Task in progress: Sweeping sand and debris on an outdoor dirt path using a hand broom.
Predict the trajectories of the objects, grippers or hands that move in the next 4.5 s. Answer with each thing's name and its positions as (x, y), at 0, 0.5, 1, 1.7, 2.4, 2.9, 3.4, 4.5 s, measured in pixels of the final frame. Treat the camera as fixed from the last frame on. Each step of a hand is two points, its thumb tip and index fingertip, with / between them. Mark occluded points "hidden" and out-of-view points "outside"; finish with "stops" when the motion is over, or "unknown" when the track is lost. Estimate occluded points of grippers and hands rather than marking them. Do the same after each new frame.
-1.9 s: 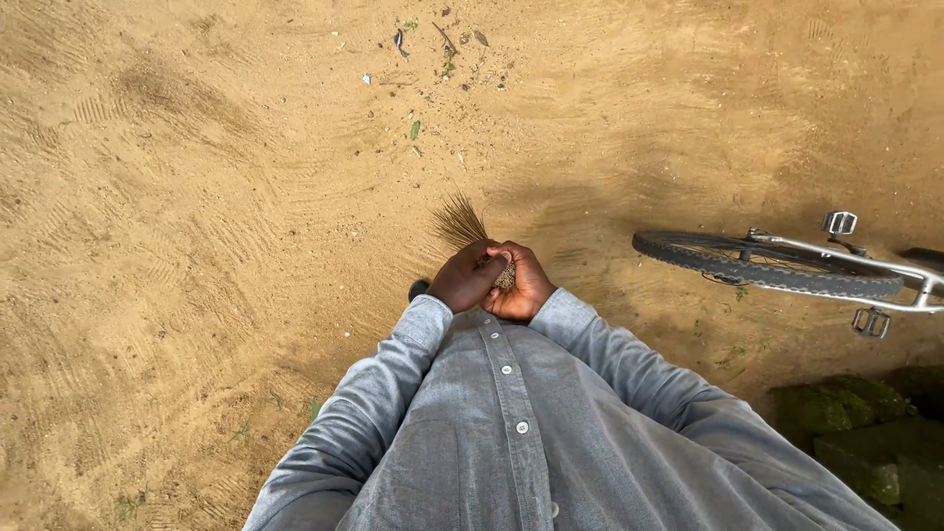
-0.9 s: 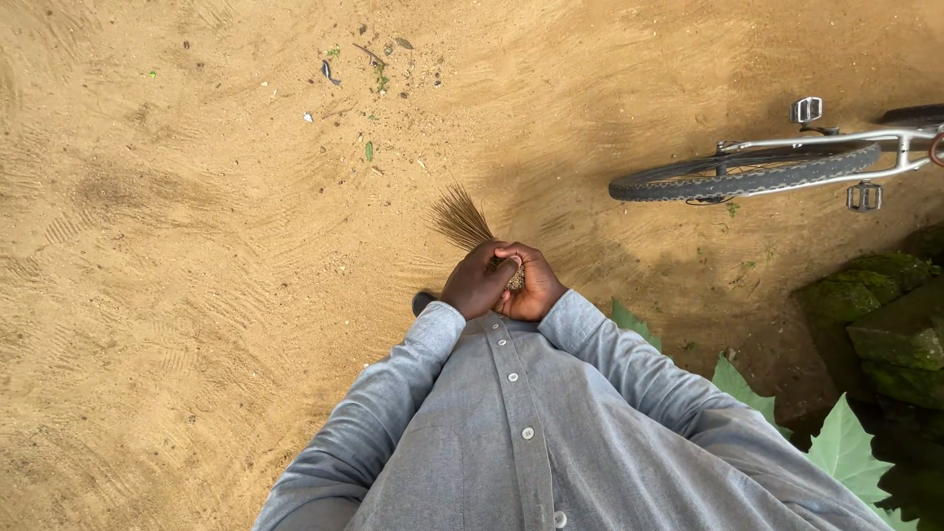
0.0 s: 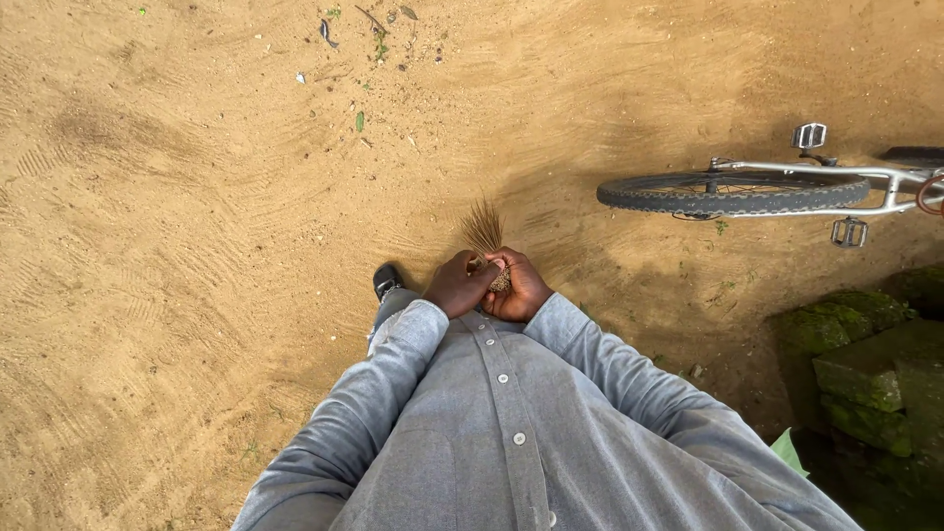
straw hand broom: (488, 245) (481, 238) (472, 251) (364, 208) (329, 197) (426, 181) (404, 142) (475, 101)
left hand: (499, 268)/(475, 259) (452, 269)/(439, 262) (387, 255)/(381, 247) (347, 246)/(341, 239) (339, 229)/(337, 222) (346, 199)/(338, 190) (356, 159)/(346, 152) (374, 108)/(358, 108)
right hand: (488, 253)/(482, 263) (473, 259)/(464, 264) (462, 272)/(462, 277) (382, 253)/(382, 252) (361, 245)/(366, 232) (409, 222)/(421, 222) (416, 191)/(432, 184) (444, 141)/(465, 137)

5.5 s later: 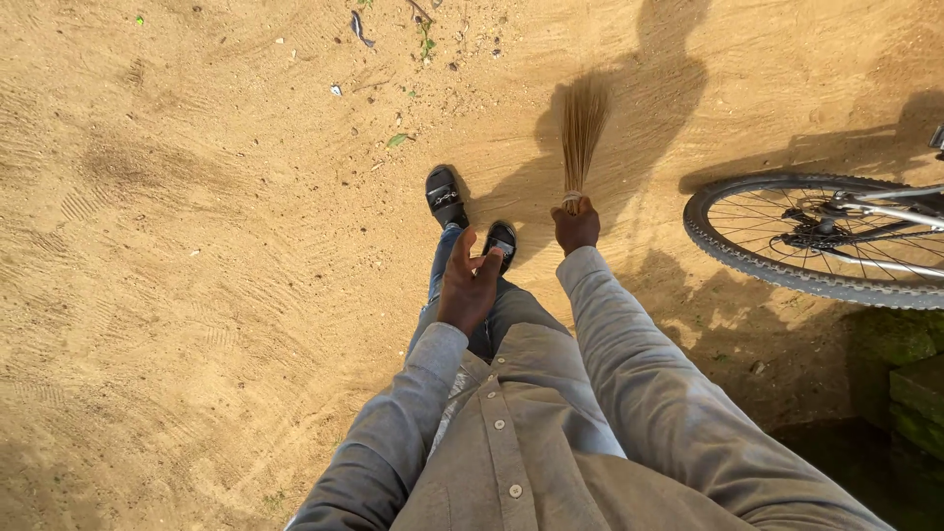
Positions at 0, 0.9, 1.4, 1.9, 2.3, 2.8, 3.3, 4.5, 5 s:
straw hand broom: (578, 152) (570, 114) (418, 129) (467, 71) (421, 81) (483, 48) (481, 9) outside outside
small green leaf: (397, 140) (397, 140) (343, 172) (348, 181) stops
small blue and white plastic piece: (336, 90) (336, 90) (336, 90) (336, 90) (264, 21) (225, 48) stops
dry gray-green leaf: hidden hidden outside outside outside outside outside outside (310, 5)
left hand: (498, 252)/(468, 229) (478, 181)/(448, 163) (447, 150)/(417, 129) (423, 131)/(395, 108) (426, 110)/(401, 94) (439, 92)/(408, 73) (447, 47)/(415, 32) outside outside
right hand: (553, 208)/(569, 206) (539, 168)/(559, 167) (473, 190)/(488, 164) (475, 139)/(488, 122) (467, 143)/(479, 126) (485, 115)/(494, 106) (515, 86)/(528, 75) outside (509, 5)/outside

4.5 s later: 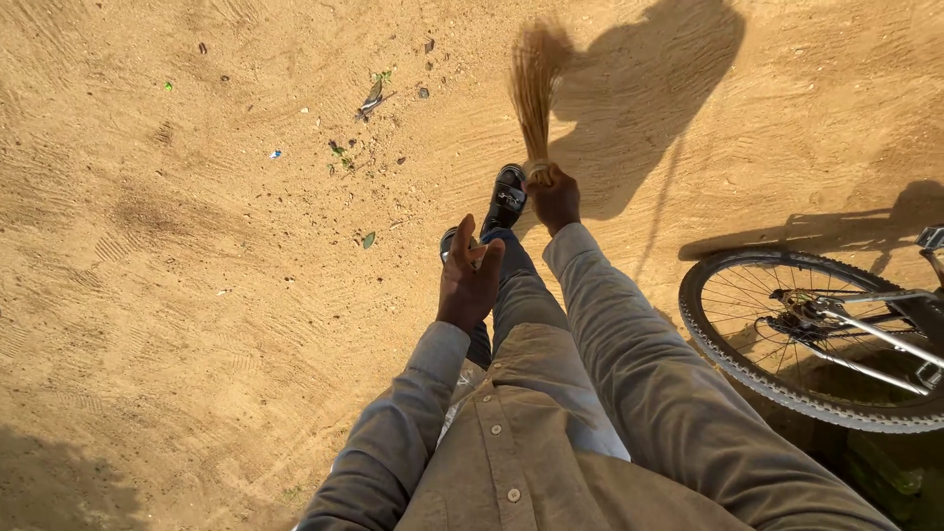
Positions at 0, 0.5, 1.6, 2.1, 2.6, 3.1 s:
straw hand broom: (535, 115) (497, 142) (641, 46) (423, 98) outside outside
dry gray-green leaf: (375, 90) (339, 92) stops
left hand: (500, 246)/(467, 216) (511, 219)/(474, 196) (526, 162)/(489, 136) (491, 95)/(452, 77) (488, 47)/(448, 25) (453, 6)/outside
right hand: (523, 184)/(532, 171) (536, 221)/(550, 201) (606, 120)/(620, 121) (492, 146)/(497, 128) (523, 72)/(544, 56) (526, 44)/(547, 24)

